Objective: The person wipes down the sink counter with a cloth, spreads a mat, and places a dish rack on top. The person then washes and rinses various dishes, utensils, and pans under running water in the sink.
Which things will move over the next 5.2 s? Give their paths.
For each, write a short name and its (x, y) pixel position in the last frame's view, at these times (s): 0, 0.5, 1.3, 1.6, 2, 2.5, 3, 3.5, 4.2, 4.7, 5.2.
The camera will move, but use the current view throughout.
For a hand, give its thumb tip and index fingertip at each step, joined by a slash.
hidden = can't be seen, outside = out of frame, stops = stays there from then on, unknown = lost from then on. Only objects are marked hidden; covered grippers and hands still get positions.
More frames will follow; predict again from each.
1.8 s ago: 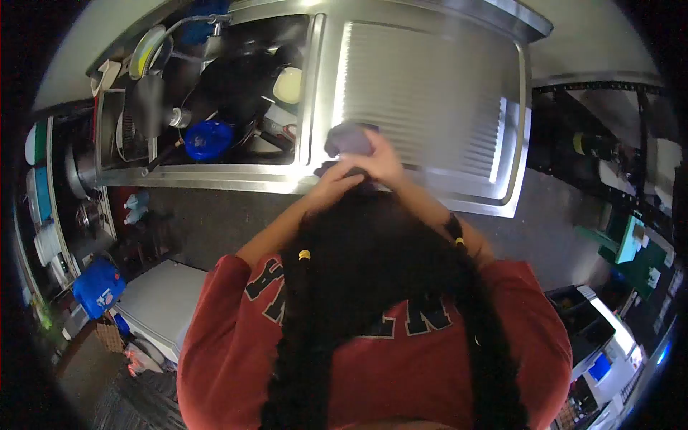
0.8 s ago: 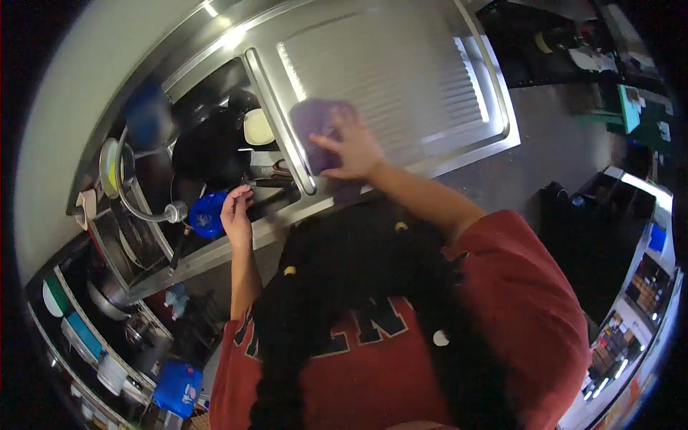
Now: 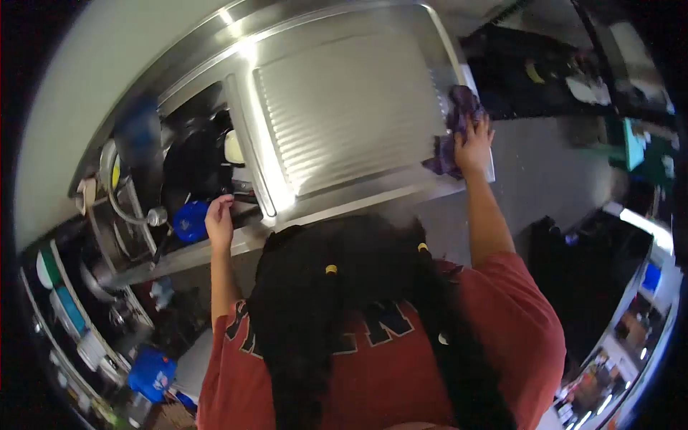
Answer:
purple cloth: (457, 129) (343, 96) (159, 167) (149, 172) (171, 211) (162, 217) (159, 219) (172, 212) (172, 211) (172, 208) (163, 208)
flexible metal faucet: (110, 185) (110, 185) (129, 182) (120, 183) (128, 184) (128, 184) (128, 184) (128, 184) (128, 184) (128, 184) (137, 168)
left hand: (223, 200)/(228, 194) (199, 253)/(199, 246) (171, 221)/(161, 200) (168, 224)/(158, 199) (161, 211)/(169, 203) (144, 216)/(139, 215) (129, 215)/(136, 215) (172, 218)/(159, 194) (156, 212)/(163, 198) (163, 199)/(169, 188) (156, 195)/(162, 191)
right hand: (460, 129)/(469, 111) (343, 94)/(342, 68) (156, 152)/(144, 133) (151, 170)/(136, 154) (174, 195)/(174, 195) (181, 202)/(188, 197) (183, 222)/(180, 204) (170, 212)/(172, 202) (184, 210)/(182, 197) (160, 163)/(154, 149) (144, 141)/(149, 131)

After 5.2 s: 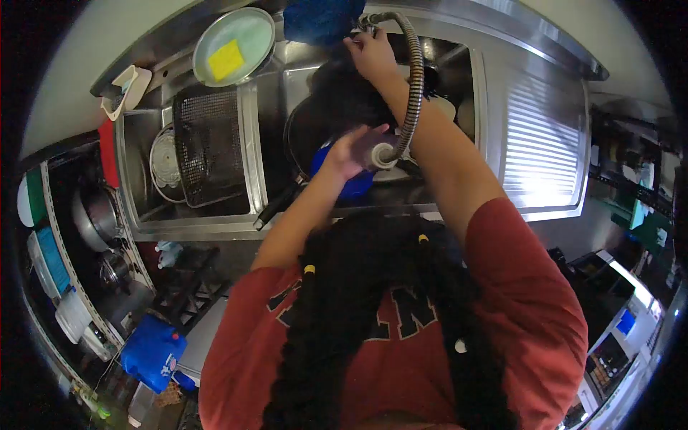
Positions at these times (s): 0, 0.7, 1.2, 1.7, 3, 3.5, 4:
purple cloth: (367, 147) (375, 171) (448, 161) (434, 144) hidden (430, 180) (463, 230)
flexible metal faucet: (416, 75) (405, 84) (370, 72) stops
left hand: (365, 124)/(373, 123) (385, 152)/(381, 145) (461, 168)/(462, 163) (406, 126)/(424, 126) (407, 164)/(400, 162) (414, 173)/(413, 159) (435, 223)/(434, 212)
right hand: (345, 40)/(355, 33) (371, 42)/(386, 30) (465, 128)/(434, 137) (449, 147)/(457, 141) (393, 205)/(384, 201) (437, 194)/(441, 171) (490, 240)/(499, 235)

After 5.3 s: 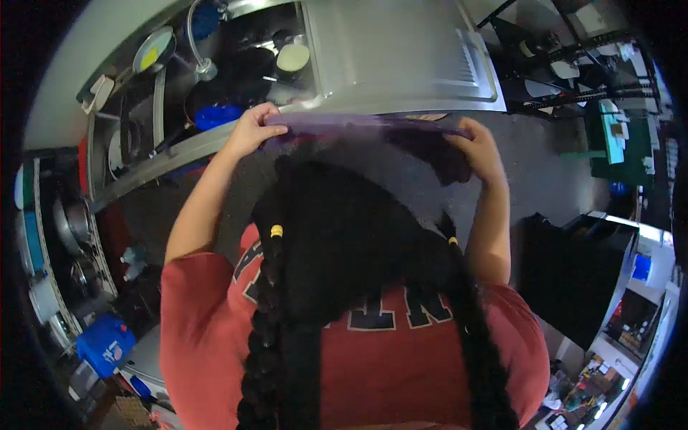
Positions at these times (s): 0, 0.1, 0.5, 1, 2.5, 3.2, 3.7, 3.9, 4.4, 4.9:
purple cloth: (371, 134) (365, 136) (371, 141) (334, 104) (323, 8) outside outside outside outside (262, 0)
left hand: (282, 127)/(280, 119) (297, 109)/(296, 104) (356, 150)/(371, 144) (302, 91)/(314, 85) (270, 58)/(273, 56) (328, 35)/(331, 32) (351, 9)/(353, 6) (326, 25)/(328, 23) (277, 68)/(280, 63) (222, 108)/(226, 102)
right hand: (447, 135)/(450, 133) (434, 125)/(426, 116) (368, 124)/(364, 125) (369, 98)/(358, 85) (308, 13)/outside outside outside outside outside (242, 9)/outside

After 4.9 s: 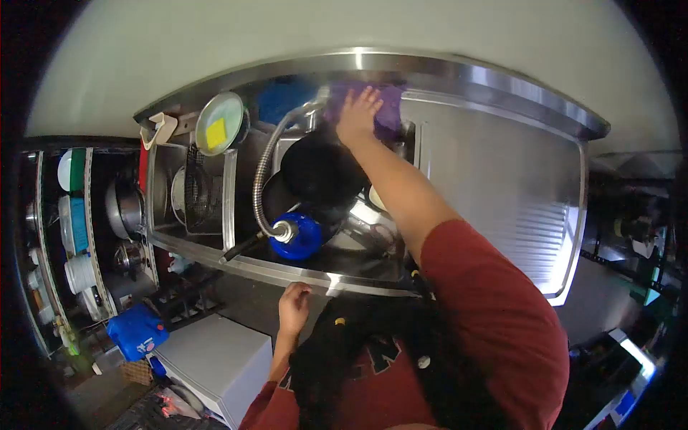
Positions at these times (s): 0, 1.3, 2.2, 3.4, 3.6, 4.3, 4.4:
purple cloth: (365, 109) (575, 159) (432, 198) (418, 293) (419, 297) (408, 299) (414, 338)
left hand: (304, 293)/(308, 288) (377, 298)/(383, 295) (322, 281)/(327, 279) (436, 281)/(435, 272) (436, 286)/(436, 277) (411, 291)/(415, 287) (416, 331)/(421, 330)
right hand: (338, 117)/(357, 89) (586, 160)/(587, 151) (432, 205)/(426, 192) outside unknown

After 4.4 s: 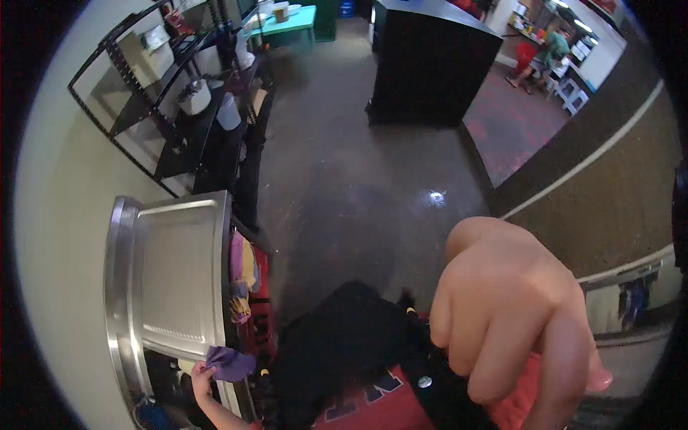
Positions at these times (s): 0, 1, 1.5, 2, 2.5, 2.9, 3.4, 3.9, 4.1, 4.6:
purple cloth: (230, 363) (182, 337) (167, 326) (186, 227) (155, 208) (140, 213) (197, 206) (192, 300) (198, 345) (164, 344)
left hand: (214, 366)/(208, 364) (187, 340)/(170, 336) (170, 313)/(153, 318) (200, 215)/(179, 215) (163, 192)/(146, 201) (148, 198)/(133, 203) (214, 196)/(200, 186) (208, 292)/(191, 293) (214, 338)/(196, 347) (166, 334)/(155, 347)
right hand: (603, 383)/outside (156, 345)/(153, 339) (186, 297)/(185, 295) (205, 204)/(204, 205) (217, 176)/(217, 176) (228, 172)/(226, 172) (207, 181)/(205, 181) (178, 237)/(171, 237) (171, 257)/(164, 258) (163, 299)/(159, 299)

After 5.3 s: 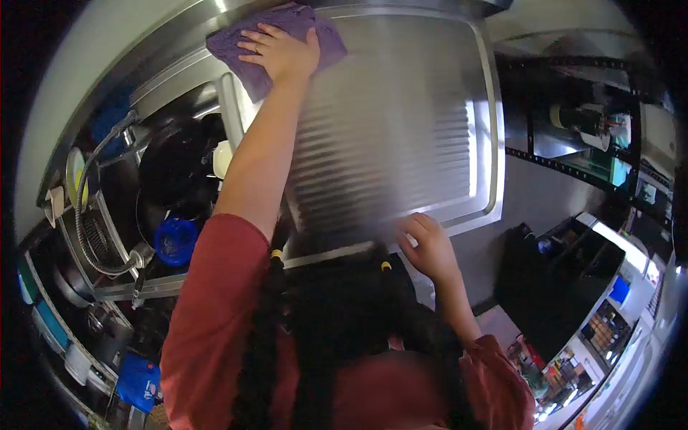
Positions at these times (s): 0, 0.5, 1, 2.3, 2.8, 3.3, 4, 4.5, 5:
purple cloth: (276, 47) (425, 34) (480, 74) (304, 121) (480, 148) (294, 207) (488, 208) (323, 265) (169, 305)
left hand: (311, 26)/(261, 19) (460, 31)/(422, 16) (510, 95)/(506, 74) (311, 112)/(283, 103) (482, 157)/(486, 137) (301, 220)/(282, 210) (422, 273)/(427, 251) (238, 337)/(233, 327) (227, 349)/(223, 343)
right hand: (401, 232)/(400, 224) (495, 226)/(494, 217) (513, 224)/(513, 220) (520, 215)/(519, 212) (527, 223)/(525, 217) (494, 229)/(492, 224) (484, 214)/(488, 196) (346, 277)/(321, 274) (180, 308)/(167, 307)

